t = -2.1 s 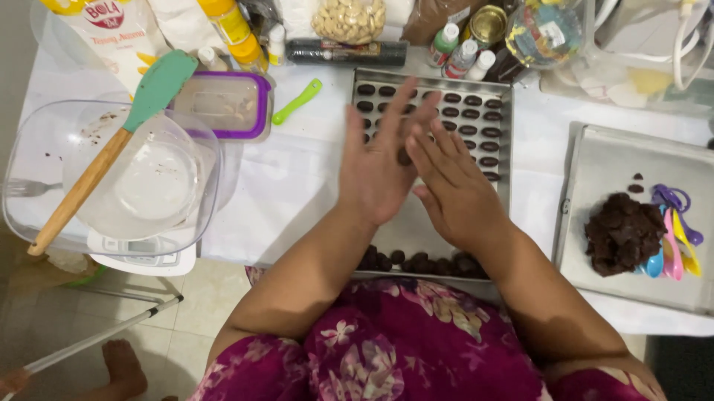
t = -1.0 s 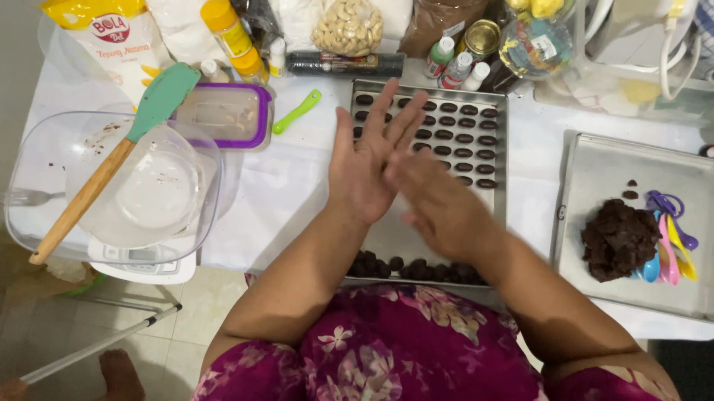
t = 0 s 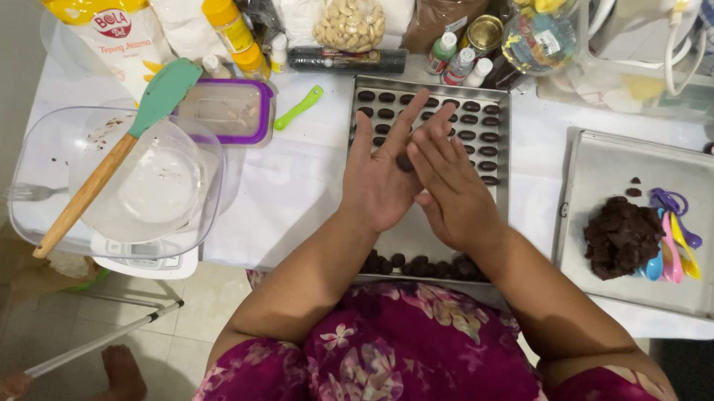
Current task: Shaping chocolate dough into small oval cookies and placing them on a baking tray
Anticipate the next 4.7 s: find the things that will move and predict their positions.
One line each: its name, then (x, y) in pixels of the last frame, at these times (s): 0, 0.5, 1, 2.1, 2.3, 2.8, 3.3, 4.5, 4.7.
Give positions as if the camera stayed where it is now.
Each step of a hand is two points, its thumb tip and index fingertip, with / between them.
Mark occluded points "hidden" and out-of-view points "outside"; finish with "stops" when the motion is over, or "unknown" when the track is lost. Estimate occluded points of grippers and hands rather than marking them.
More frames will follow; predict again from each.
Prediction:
small chocolate dough piece: (405, 162) hidden hidden (392, 163) (387, 167) (376, 174) (373, 178) (418, 155) (420, 156)
left hand: (357, 114)/(426, 92) (357, 112)/(426, 88) (360, 110)/(425, 88) (341, 113)/(408, 85) (342, 109)/(412, 82) (342, 109)/(409, 82) (331, 110)/(391, 73) (288, 104)/(341, 60) (285, 104)/(336, 60)
right hand: (414, 200)/(408, 148) (410, 209)/(400, 181) (405, 216)/(393, 175) (399, 174)/(397, 149) (387, 234)/(372, 197) (401, 221)/(390, 176) (388, 184)/(374, 169) (423, 163)/(416, 152) (436, 147)/(426, 137)

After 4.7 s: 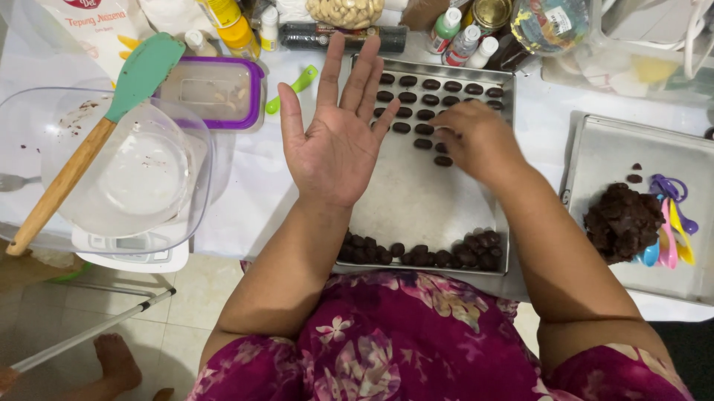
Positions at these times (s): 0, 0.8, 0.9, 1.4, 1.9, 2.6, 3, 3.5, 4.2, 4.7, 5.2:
small chocolate dough piece: hidden hidden hidden (422, 256) (425, 256) (435, 172) hidden hidden hidden (395, 153) (392, 150)
left hand: (282, 87)/(337, 38) (287, 81)/(344, 35) (289, 84)/(347, 38) (294, 88)/(348, 43) (296, 88)/(349, 44) (362, 97)/(417, 70) (370, 98)/(439, 80) (324, 90)/(387, 51) (341, 91)/(404, 63) (354, 95)/(420, 70) (366, 94)/(429, 74)
right hand: (439, 134)/(429, 123) (436, 212)/(411, 203) (428, 242)/(406, 232) (429, 261)/(410, 249) (428, 262)/(415, 256) (432, 182)/(426, 160) (395, 186)/(381, 147) (402, 218)/(385, 170) (392, 234)/(367, 194) (403, 185)/(394, 138) (387, 236)/(364, 191)

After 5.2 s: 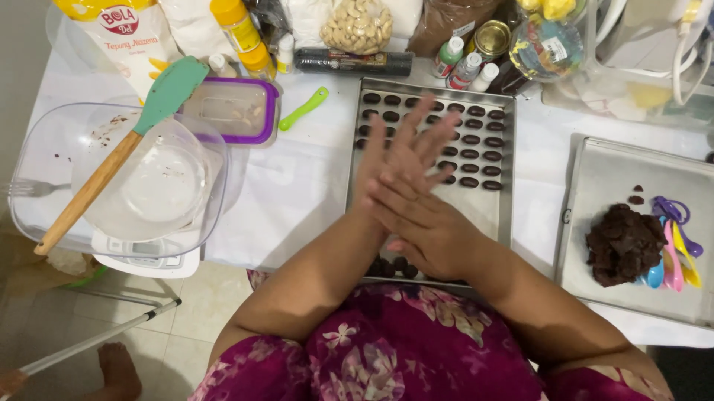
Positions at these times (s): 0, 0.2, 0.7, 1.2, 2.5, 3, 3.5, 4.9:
small chocolate dough piece: (396, 165) (395, 164) hidden hidden (390, 177) (438, 144) (425, 172) (426, 176)
small chocolate dough piece: (431, 233) (431, 233) (431, 233) (431, 233) (431, 233) (431, 233) (431, 233) (441, 214)
left hand: (373, 114)/(432, 96) (343, 107)/(399, 80) (377, 123)/(440, 105) (361, 108)/(431, 89) (347, 106)/(417, 78) (315, 109)/(373, 67) (297, 107)/(351, 62) (343, 107)/(393, 79)
right hand: (390, 246)/(369, 202) (409, 202)/(402, 160) (394, 224)/(382, 184) (395, 253)/(382, 205) (439, 175)/(428, 144) (443, 147)/(439, 121) (426, 177)/(418, 165) (436, 221)/(426, 204)

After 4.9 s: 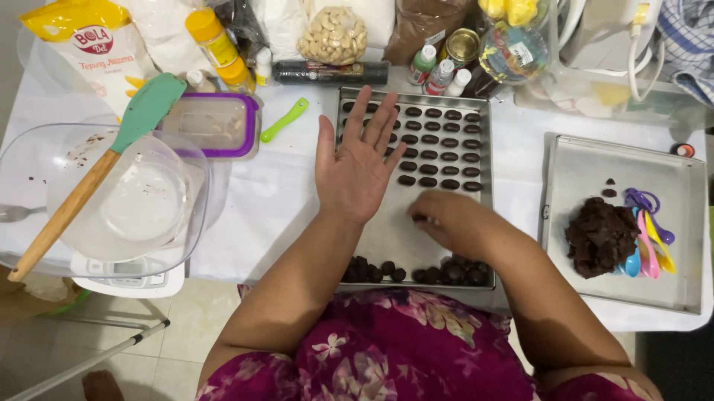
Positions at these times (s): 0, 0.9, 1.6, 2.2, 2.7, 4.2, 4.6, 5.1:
left hand: (319, 118)/(366, 88) (348, 114)/(393, 93) (347, 111)/(392, 91) (349, 109)/(396, 91) (344, 109)/(392, 91) (311, 118)/(361, 83) (326, 114)/(378, 88) (318, 117)/(378, 84)
right hand: (419, 224)/(408, 209) (377, 171)/(370, 155) (386, 167)/(378, 153) (385, 168)/(377, 151) (377, 173)/(368, 134) (375, 191)/(365, 167) (357, 212)/(341, 173) (375, 180)/(373, 137)

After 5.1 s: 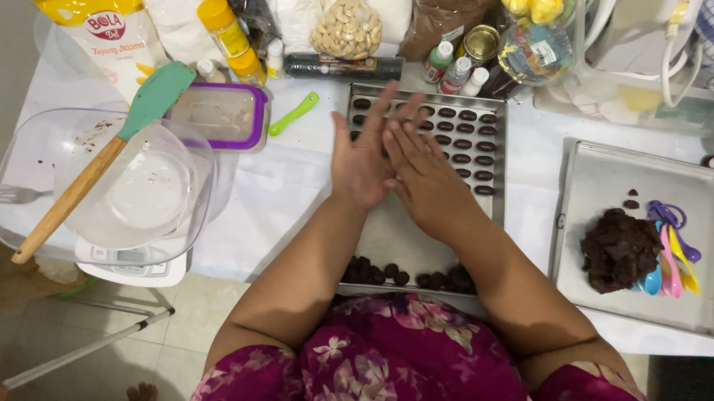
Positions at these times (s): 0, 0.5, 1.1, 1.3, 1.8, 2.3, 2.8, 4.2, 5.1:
left hand: (328, 113)/(392, 82) (343, 111)/(397, 87) (329, 111)/(387, 84) (315, 113)/(373, 77) (347, 113)/(407, 92) (318, 114)/(378, 79) (339, 111)/(393, 86) (356, 112)/(411, 91) (339, 109)/(392, 88)
right hand: (384, 182)/(384, 137) (364, 217)/(347, 178) (368, 209)/(351, 173) (394, 178)/(391, 136) (360, 218)/(349, 173) (393, 180)/(388, 139) (365, 218)/(351, 171) (373, 192)/(363, 150) (366, 216)/(351, 175)

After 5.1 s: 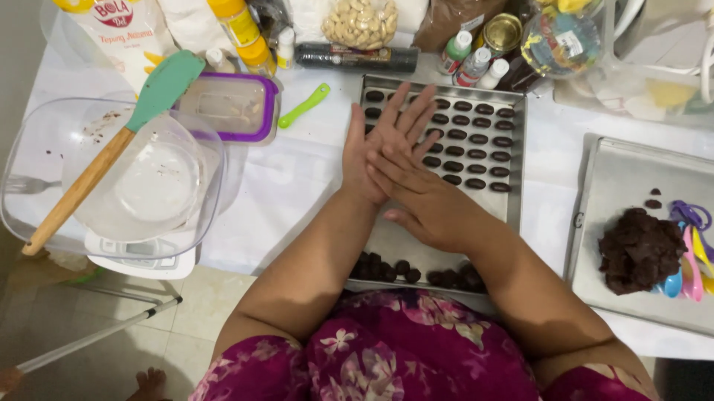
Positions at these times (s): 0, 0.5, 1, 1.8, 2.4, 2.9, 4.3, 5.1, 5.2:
small chocolate dough piece: hidden hidden hidden (396, 135) (397, 162) (395, 150) (401, 161) stops
left hand: (353, 103)/(408, 81) (343, 103)/(408, 76) (349, 102)/(405, 77) (349, 105)/(404, 81) (360, 105)/(422, 82) (346, 102)/(401, 74) (353, 103)/(419, 79) (364, 104)/(428, 84) (360, 103)/(424, 83)
right hand: (381, 214)/(366, 171) (397, 190)/(394, 138) (396, 180)/(397, 130) (401, 182)/(399, 135) (398, 169)/(392, 151) (415, 158)/(411, 132) (404, 170)/(411, 137) (402, 175)/(403, 149) (406, 176)/(412, 138)

